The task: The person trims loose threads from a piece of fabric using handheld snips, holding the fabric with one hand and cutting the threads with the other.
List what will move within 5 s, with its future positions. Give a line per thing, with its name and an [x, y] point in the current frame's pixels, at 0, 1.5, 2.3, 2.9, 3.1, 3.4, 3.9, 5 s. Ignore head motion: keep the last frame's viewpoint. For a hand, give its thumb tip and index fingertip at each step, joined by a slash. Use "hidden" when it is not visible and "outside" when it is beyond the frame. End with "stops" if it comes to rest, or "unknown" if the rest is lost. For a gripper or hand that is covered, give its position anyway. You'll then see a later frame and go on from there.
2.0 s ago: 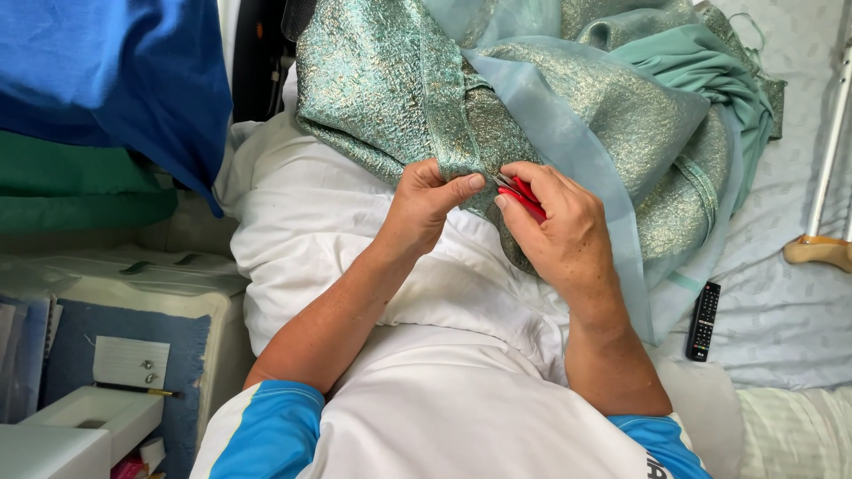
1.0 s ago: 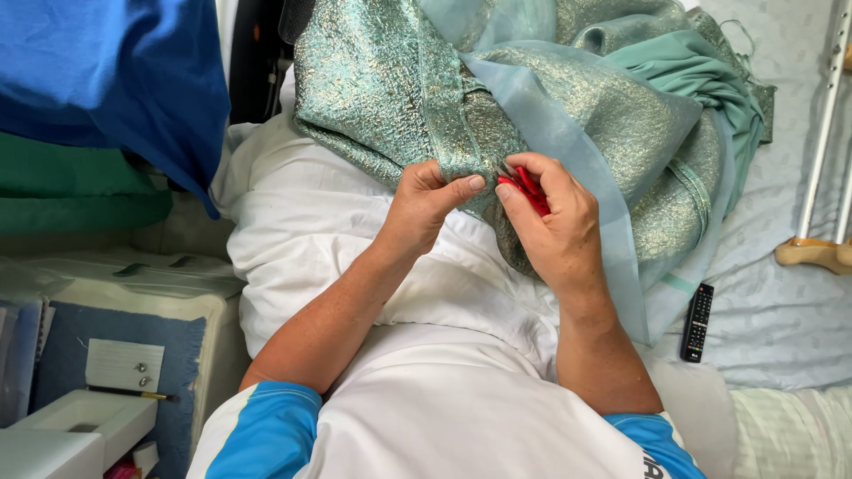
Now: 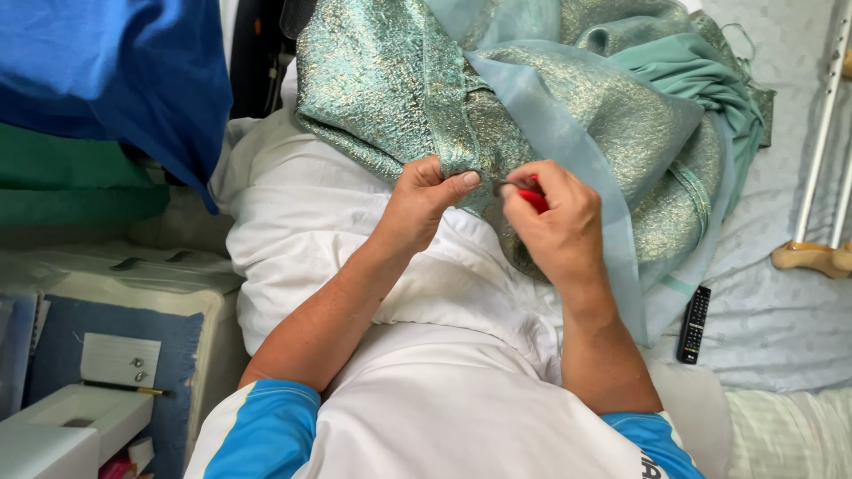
red thread snips: [530, 197] [628, 266] [520, 204] [521, 197] [520, 195] [522, 193] [526, 195] [539, 192]
left hand: [480, 176]/[472, 186] [479, 189]/[469, 174] [486, 183]/[482, 179] [489, 186]/[491, 178] [487, 187]/[490, 176] [487, 185]/[490, 173] [490, 185]/[492, 176] [498, 182]/[500, 173]
right hand: [505, 191]/[510, 180] [596, 258]/[611, 241] [497, 203]/[505, 180] [503, 200]/[510, 180] [505, 198]/[510, 178] [505, 197]/[511, 178] [509, 196]/[517, 176] [519, 184]/[530, 159]

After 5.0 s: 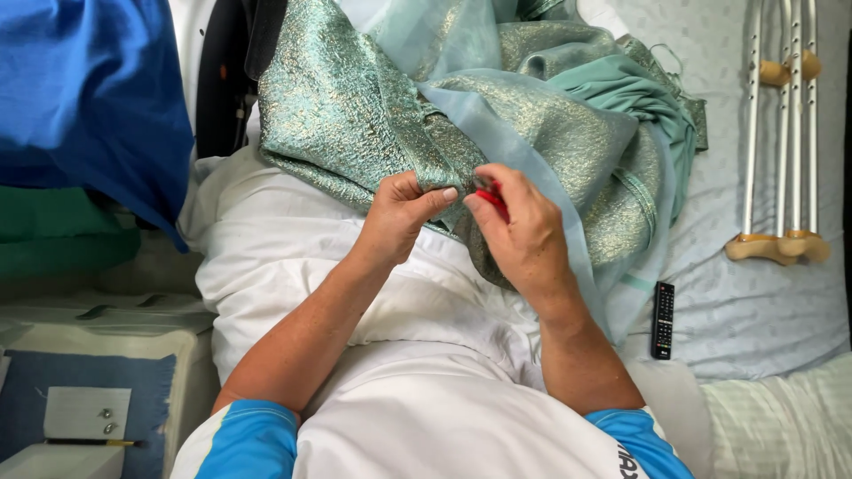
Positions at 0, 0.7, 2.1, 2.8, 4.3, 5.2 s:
red thread snips: [491, 200] [491, 201] [543, 189] [492, 205] [504, 197] [493, 204]
left hand: [456, 194]/[457, 186] [468, 185]/[460, 192] [462, 185]/[459, 192] [470, 181]/[449, 200] [462, 184]/[442, 205] [470, 177]/[445, 205]
right hand: [473, 194]/[480, 170] [475, 203]/[480, 176] [518, 181]/[526, 152] [472, 207]/[477, 184] [487, 200]/[490, 174] [477, 204]/[481, 181]

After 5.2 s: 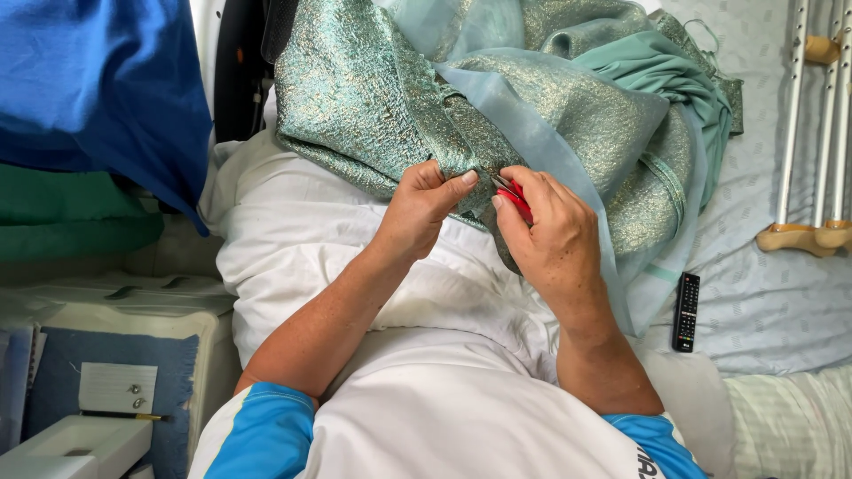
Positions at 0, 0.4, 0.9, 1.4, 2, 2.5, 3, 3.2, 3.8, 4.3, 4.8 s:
red thread snips: [514, 197] [517, 197] [519, 193] [520, 191] [537, 184] [527, 200] [514, 199] stops
left hand: [491, 168]/[465, 196] [495, 170]/[466, 200] [478, 190]/[486, 184] [476, 190]/[485, 183] [478, 187]/[473, 181] [478, 178]/[474, 178] [479, 182]/[480, 176] [477, 181]/[477, 174] [483, 173]/[477, 180] [482, 175]/[475, 184] [486, 176]/[475, 188]
right hand: [497, 197]/[502, 173] [496, 192]/[502, 169] [497, 190]/[504, 161] [507, 188]/[507, 151] [517, 188]/[522, 146] [503, 199]/[507, 160] [495, 202]/[495, 169] [497, 203]/[498, 170] [497, 199]/[495, 172] [500, 199]/[502, 169] [495, 197]/[495, 171]

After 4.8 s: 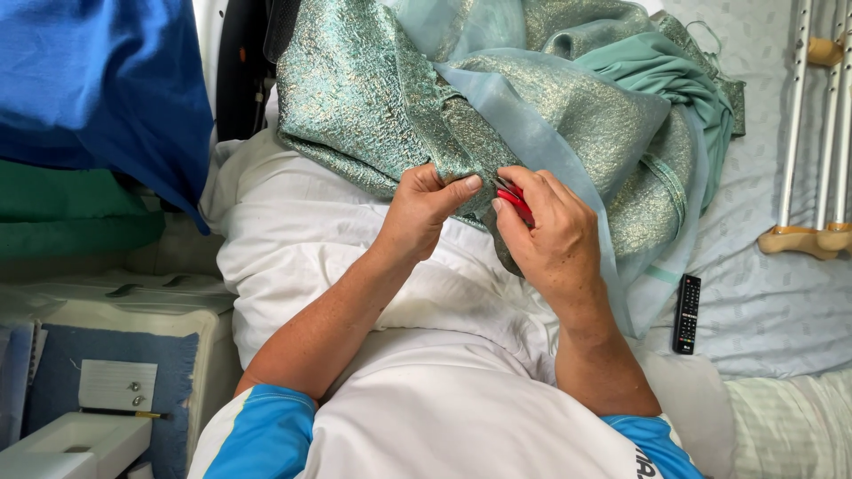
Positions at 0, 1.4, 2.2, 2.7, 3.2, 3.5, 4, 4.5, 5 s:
red thread snips: [514, 200] [598, 202] [536, 211] [510, 210] stops
shimmery teal fabric garment: [519, 114] [520, 116] [536, 116] [519, 113] stops
right hand: [497, 197]/[497, 171] [579, 193]/[575, 191] [511, 214]/[523, 186] [491, 212]/[495, 183] stops

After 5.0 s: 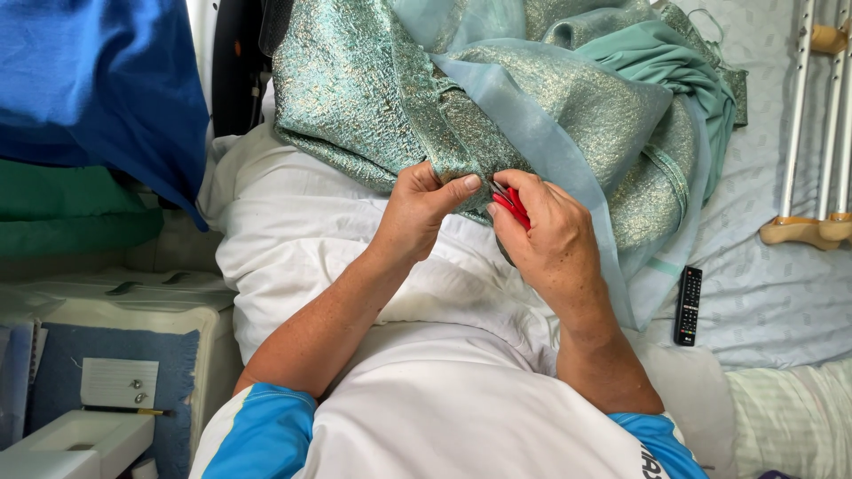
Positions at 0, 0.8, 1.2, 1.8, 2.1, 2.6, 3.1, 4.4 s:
right hand: [494, 207]/[496, 181] [492, 207]/[494, 181] [493, 204]/[496, 177] [493, 210]/[500, 172] [493, 211]/[500, 176] [495, 208]/[500, 174] [492, 207]/[500, 169] [493, 208]/[501, 153]

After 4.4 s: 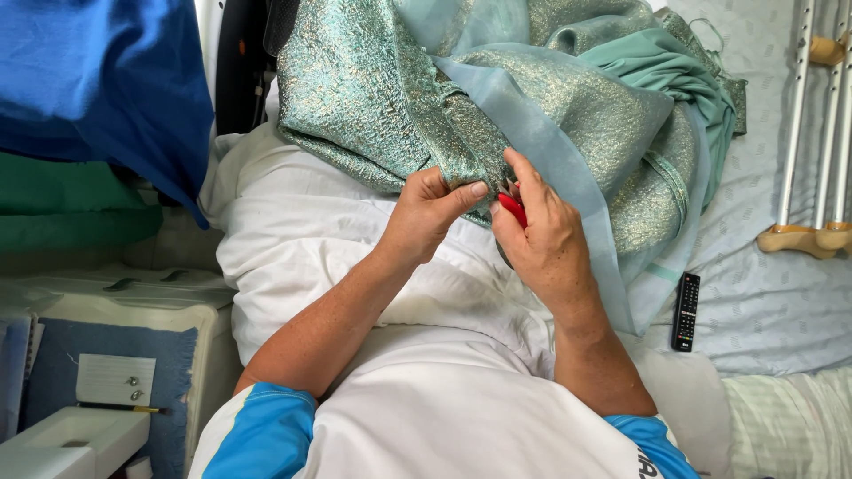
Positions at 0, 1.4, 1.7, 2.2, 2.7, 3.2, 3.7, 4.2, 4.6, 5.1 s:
red thread snips: [513, 204] [510, 200] [511, 199] [510, 200] [504, 196] [524, 200] [529, 198] [589, 133] [575, 189] [547, 200]
shimmery teal fabric garment: [519, 113] [522, 111] [524, 110] [526, 111] [522, 113] [523, 111] [527, 112] [537, 109] [536, 108] [515, 107]
left hand: [490, 185]/[493, 183] [488, 177]/[480, 175] [490, 178]/[482, 176] [492, 179]/[483, 177] [485, 183]/[484, 170] [480, 181]/[481, 169] [483, 176]/[480, 166] [496, 119]/[500, 107] [474, 120]/[466, 110] [463, 175]/[452, 174]
right hand: [497, 208]/[506, 154] [488, 204]/[496, 172] [489, 202]/[496, 174] [491, 201]/[497, 176] [490, 195]/[495, 164] [496, 196]/[512, 156] [499, 196]/[518, 147] [555, 138]/[598, 66] [556, 191]/[581, 136] [528, 202]/[535, 150]

